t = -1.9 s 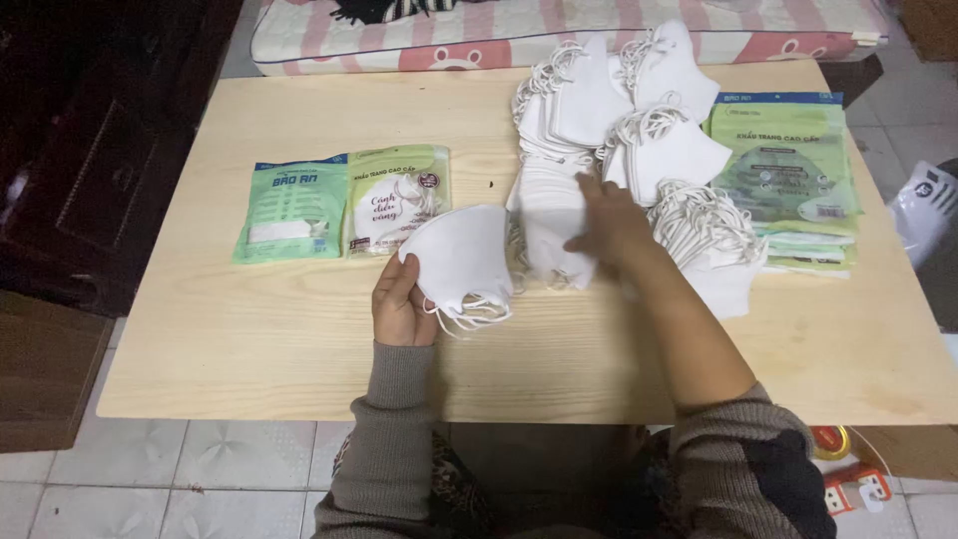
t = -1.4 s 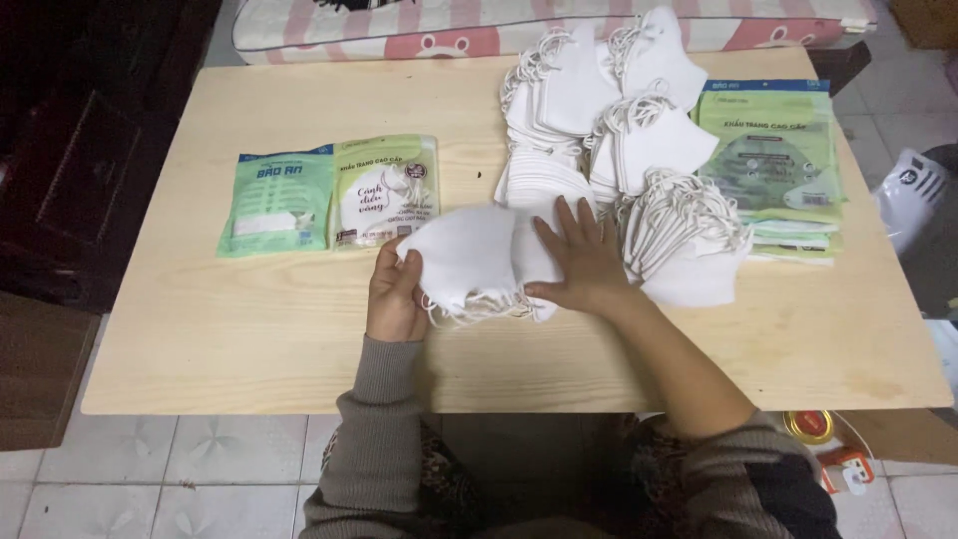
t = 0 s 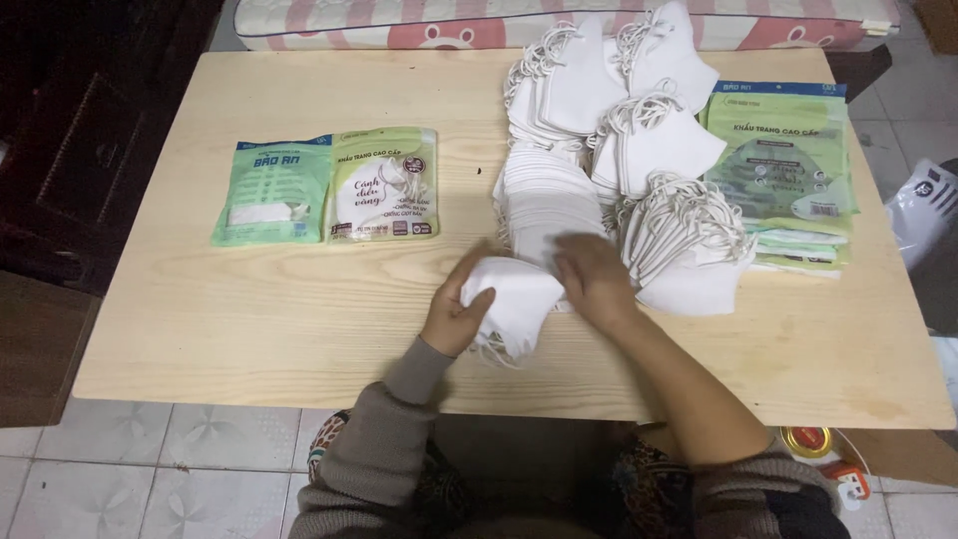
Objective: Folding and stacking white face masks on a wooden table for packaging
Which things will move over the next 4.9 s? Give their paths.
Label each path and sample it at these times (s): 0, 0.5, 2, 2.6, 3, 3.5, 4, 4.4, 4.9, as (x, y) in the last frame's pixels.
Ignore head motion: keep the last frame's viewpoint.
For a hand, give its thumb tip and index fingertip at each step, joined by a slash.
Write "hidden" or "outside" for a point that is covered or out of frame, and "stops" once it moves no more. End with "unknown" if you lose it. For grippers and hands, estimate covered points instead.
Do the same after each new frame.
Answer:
stack of white face masks: (512, 302) (502, 301) (516, 316) (523, 323) (522, 325) (513, 326) (518, 320) stops
white face mask: hidden hidden (546, 250) (546, 250) (541, 255) (546, 304) (524, 315) (522, 318) hidden
left hand: (497, 289)/(488, 244) (484, 280)/(496, 276) (496, 285)/(503, 287) (502, 290)/(510, 296) (500, 293)/(506, 300) (489, 289)/(499, 296) (492, 282)/(513, 290) (503, 289)/(513, 292) (495, 295)/(505, 299)
right hand: (554, 257)/(553, 244) (556, 263)/(565, 226) (556, 255)/(559, 244) (555, 259)/(561, 236) (554, 262)/(558, 256) (561, 293)/(561, 281) (532, 303)/(531, 290) (528, 304)/(526, 292) (560, 260)/(565, 235)

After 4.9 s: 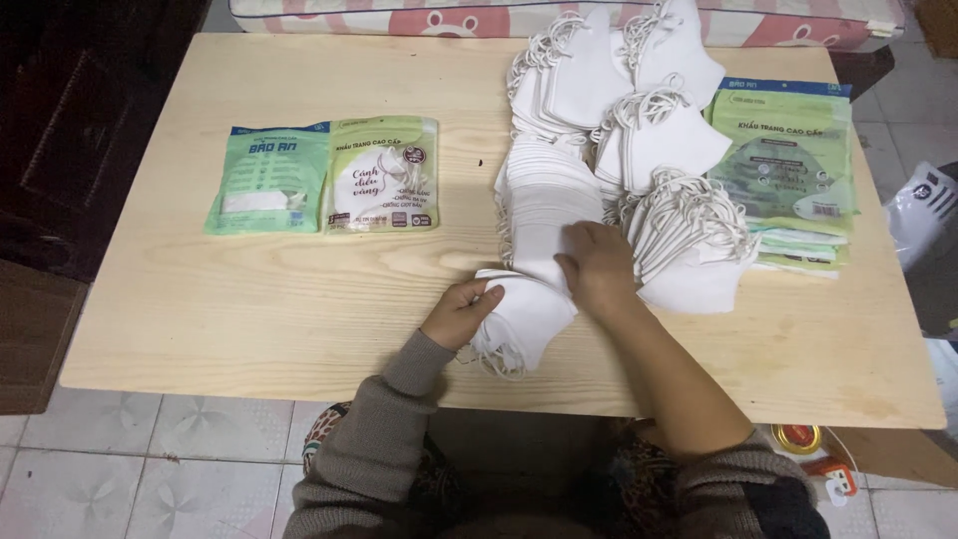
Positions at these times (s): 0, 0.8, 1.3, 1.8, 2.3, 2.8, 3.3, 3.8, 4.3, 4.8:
white face mask: (548, 240) (574, 244) (527, 303) hidden hidden hidden hidden hidden hidden hidden
white face mask: hidden hidden (552, 234) (552, 234) (541, 250) (532, 301) (525, 306) hidden hidden hidden
white face mask: hidden hidden hidden hidden hidden (551, 228) (551, 228) (542, 247) (589, 241) (521, 300)
left hand: (495, 288)/(504, 293) (491, 283)/(498, 291) (479, 261)/(505, 274) (485, 282)/(494, 286) (490, 283)/(498, 289) (488, 269)/(506, 280) (498, 278)/(509, 286) (501, 285)/(512, 292) (490, 283)/(499, 287) (488, 267)/(505, 271)
right hand: (561, 254)/(567, 229) (594, 244)/(608, 208) (533, 291)/(534, 267) (553, 251)/(552, 236) (557, 244)/(561, 232) (539, 278)/(545, 269) (536, 282)/(541, 279) (556, 258)/(564, 224) (599, 257)/(597, 240) (530, 292)/(540, 275)

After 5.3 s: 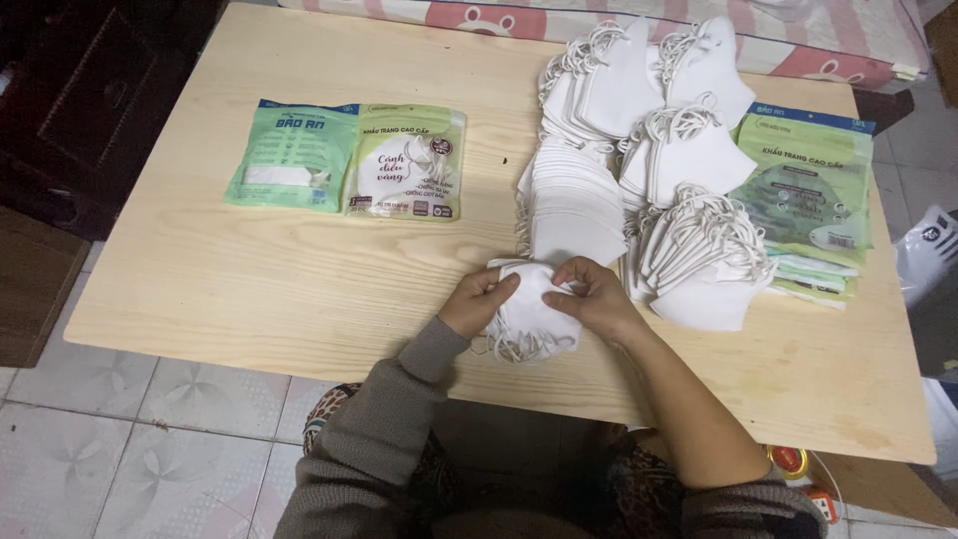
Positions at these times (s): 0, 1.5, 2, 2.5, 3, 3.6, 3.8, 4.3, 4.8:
white face mask: (578, 234) (549, 298) (544, 304) hidden hidden hidden hidden hidden hidden
white face mask: hidden (578, 233) (578, 233) (578, 233) (565, 246) (578, 286) (552, 305) (545, 307) hidden
right hand: (544, 297)/(554, 283) (570, 283)/(575, 282) (562, 290)/(565, 286) (580, 259)/(588, 250) (576, 263)/(593, 230) (586, 256)/(593, 248) (571, 286)/(569, 280) (557, 289)/(559, 286) (581, 258)/(594, 220)

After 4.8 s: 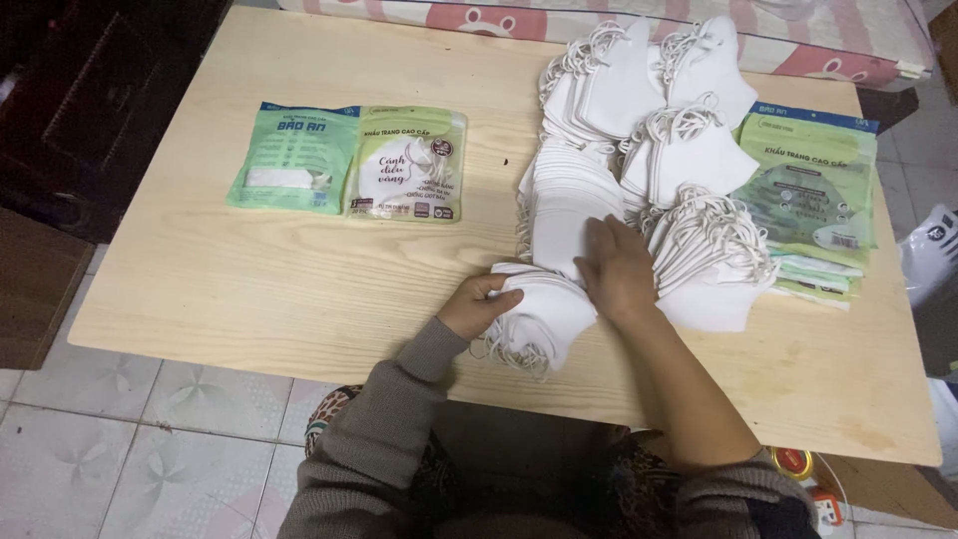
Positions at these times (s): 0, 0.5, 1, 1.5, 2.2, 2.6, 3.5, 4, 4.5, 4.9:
white face mask: (566, 238) (562, 246) (574, 286) (547, 307) hidden hidden hidden hidden hidden hidden
white face mask: hidden hidden hidden (568, 235) (568, 235) (563, 246) (548, 309) (542, 308) hidden hidden
left hand: (522, 288)/(527, 284) (522, 289)/(528, 284) (519, 280)/(525, 277) (509, 270)/(522, 275) (514, 287)/(518, 280) (512, 289)/(516, 282) (511, 272)/(524, 275) (523, 285)/(528, 279) (522, 293)/(523, 274) (516, 281)/(520, 262)
right hand: (581, 260)/(594, 222) (588, 248)/(590, 238) (603, 251)/(599, 242) (566, 287)/(566, 283) (579, 252)/(590, 219) (576, 241)/(582, 232) (557, 291)/(559, 293) (553, 290)/(554, 292) (576, 255)/(599, 206) (630, 222)/(637, 214)

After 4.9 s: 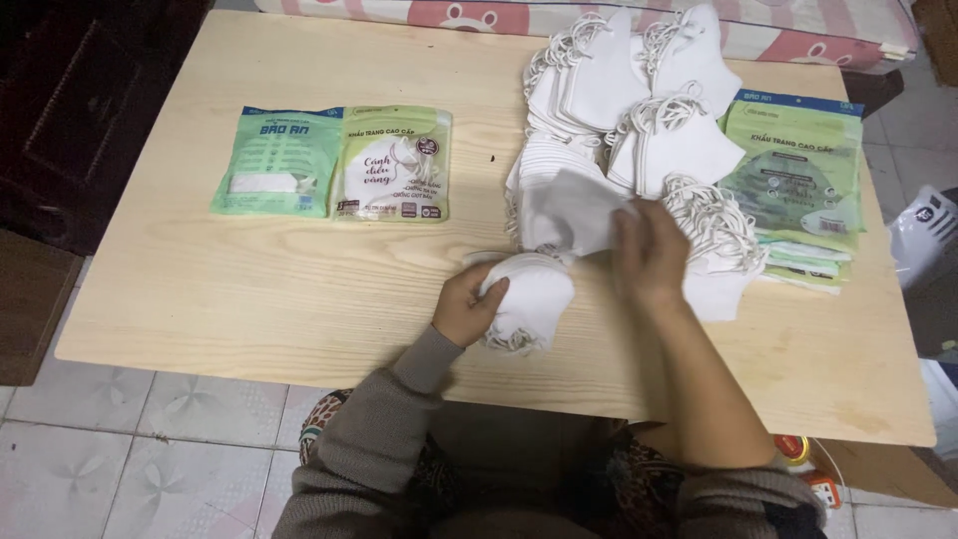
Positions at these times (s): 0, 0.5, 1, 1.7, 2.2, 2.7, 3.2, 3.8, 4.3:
stack of white face masks: (525, 299) (533, 297) (534, 297) (410, 221) (424, 216) (415, 220) (432, 237) (526, 300) (534, 302)
white face mask: (573, 214) (540, 296) (537, 298) hidden hidden hidden hidden hidden hidden
white face mask: hidden hidden hidden (495, 297) (499, 305) (554, 307) (554, 240) (564, 244) (560, 300)
left hand: (507, 279)/(511, 259) (497, 264)/(505, 253) (510, 271)/(513, 255) (379, 221)/(384, 189) (385, 216)/(396, 186) (378, 216)/(390, 186) (396, 225)/(403, 199) (501, 272)/(501, 248) (499, 273)/(516, 264)
right hand: (620, 215)/(626, 207) (564, 276)/(564, 279) (570, 263)/(567, 265) (483, 284)/(479, 255) (461, 273)/(466, 262) (533, 289)/(517, 271) (559, 243)/(570, 197) (585, 223)/(585, 218) (570, 276)/(571, 261)

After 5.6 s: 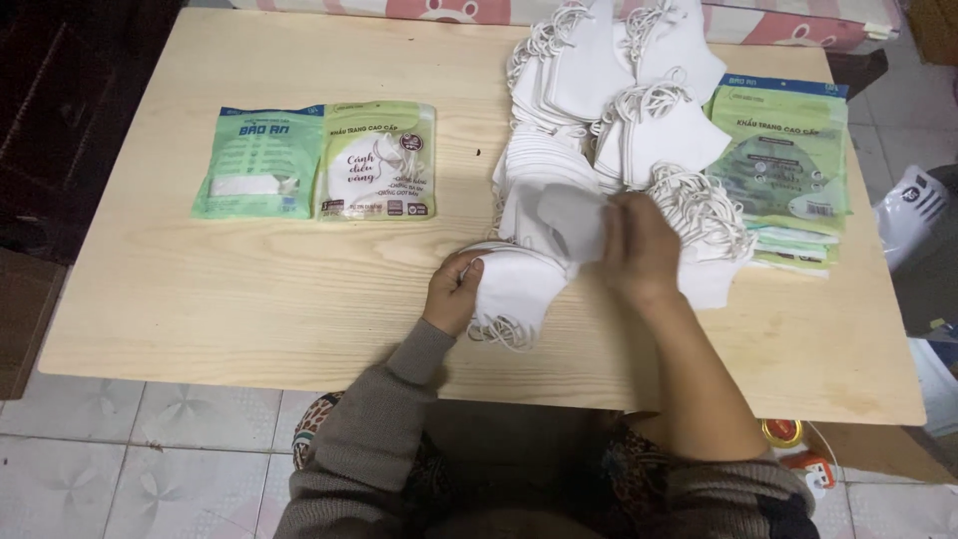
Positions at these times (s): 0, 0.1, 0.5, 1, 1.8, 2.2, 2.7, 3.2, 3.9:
white face mask: (573, 223) (578, 224) (522, 294) (518, 296) hidden hidden hidden hidden hidden
white face mask: hidden hidden (558, 219) (558, 219) (544, 229) (546, 233) (527, 293) (519, 296) hidden
white face mask: hidden hidden hidden hidden hidden hidden (555, 220) (555, 220) (540, 234)
left hand: (476, 258)/(489, 251) (475, 257)/(489, 250) (473, 253)/(488, 249) (480, 248)/(496, 252) (481, 259)/(492, 257) (481, 258)/(491, 260) (468, 240)/(494, 254) (491, 262)/(496, 255) (489, 262)/(498, 254)
right hand: (609, 210)/(611, 203) (623, 207)/(630, 202) (541, 266)/(543, 257) (535, 264)/(535, 261) (567, 240)/(575, 208) (578, 219)/(583, 214) (546, 266)/(546, 258) (538, 266)/(540, 264) (570, 229)/(574, 221)

